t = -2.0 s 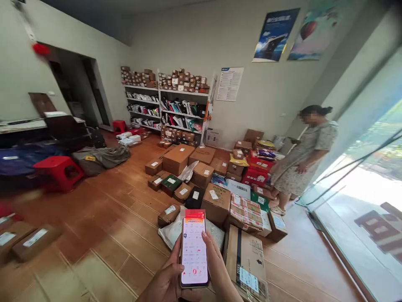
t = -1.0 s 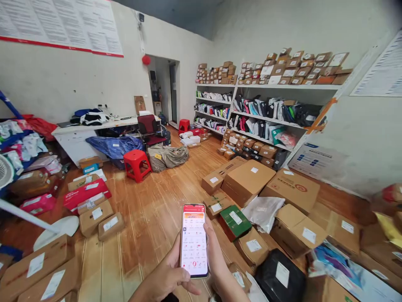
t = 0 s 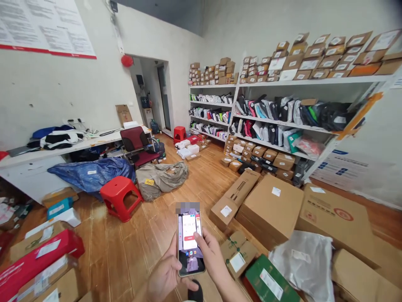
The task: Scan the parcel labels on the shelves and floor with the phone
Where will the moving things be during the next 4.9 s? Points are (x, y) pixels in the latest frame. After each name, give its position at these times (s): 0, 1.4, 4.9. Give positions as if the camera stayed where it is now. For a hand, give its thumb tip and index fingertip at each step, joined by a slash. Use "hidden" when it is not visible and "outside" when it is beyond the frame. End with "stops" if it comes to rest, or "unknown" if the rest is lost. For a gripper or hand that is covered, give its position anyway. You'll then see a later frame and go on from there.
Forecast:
smartphone: (190, 242) (194, 138) (227, 114)
left hand: (181, 264)/(177, 228) (189, 140)/(194, 137) (232, 113)/(232, 113)
right hand: (193, 231)/(188, 233) (196, 136)/(196, 137) (227, 113)/(229, 114)

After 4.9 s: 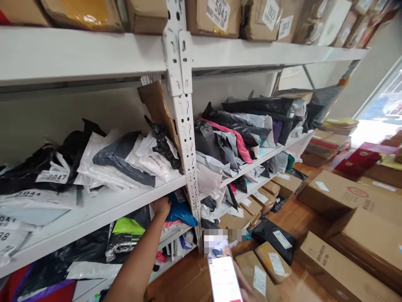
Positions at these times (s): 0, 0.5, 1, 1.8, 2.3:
smartphone: (223, 273) (185, 224) (178, 211) (181, 212) (190, 239)
blue plastic mailer bag: (180, 211) (168, 212) (165, 216) (167, 214) (175, 200)
left hand: (170, 200)/(167, 200) (161, 203)/(164, 196) (162, 206)/(163, 199) (163, 204)/(165, 199) (174, 236)/(187, 234)
right hand: (235, 281)/(223, 252) (192, 216)/(182, 214) (185, 202)/(176, 200) (180, 231)/(181, 204) (193, 249)/(192, 228)

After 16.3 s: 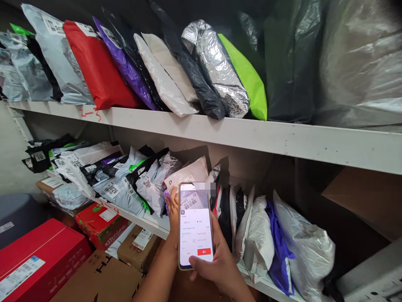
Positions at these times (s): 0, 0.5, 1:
smartphone: (195, 225) (194, 227) (155, 255)
right hand: (185, 260)/(198, 209) (192, 267)/(197, 209) outside/(152, 236)

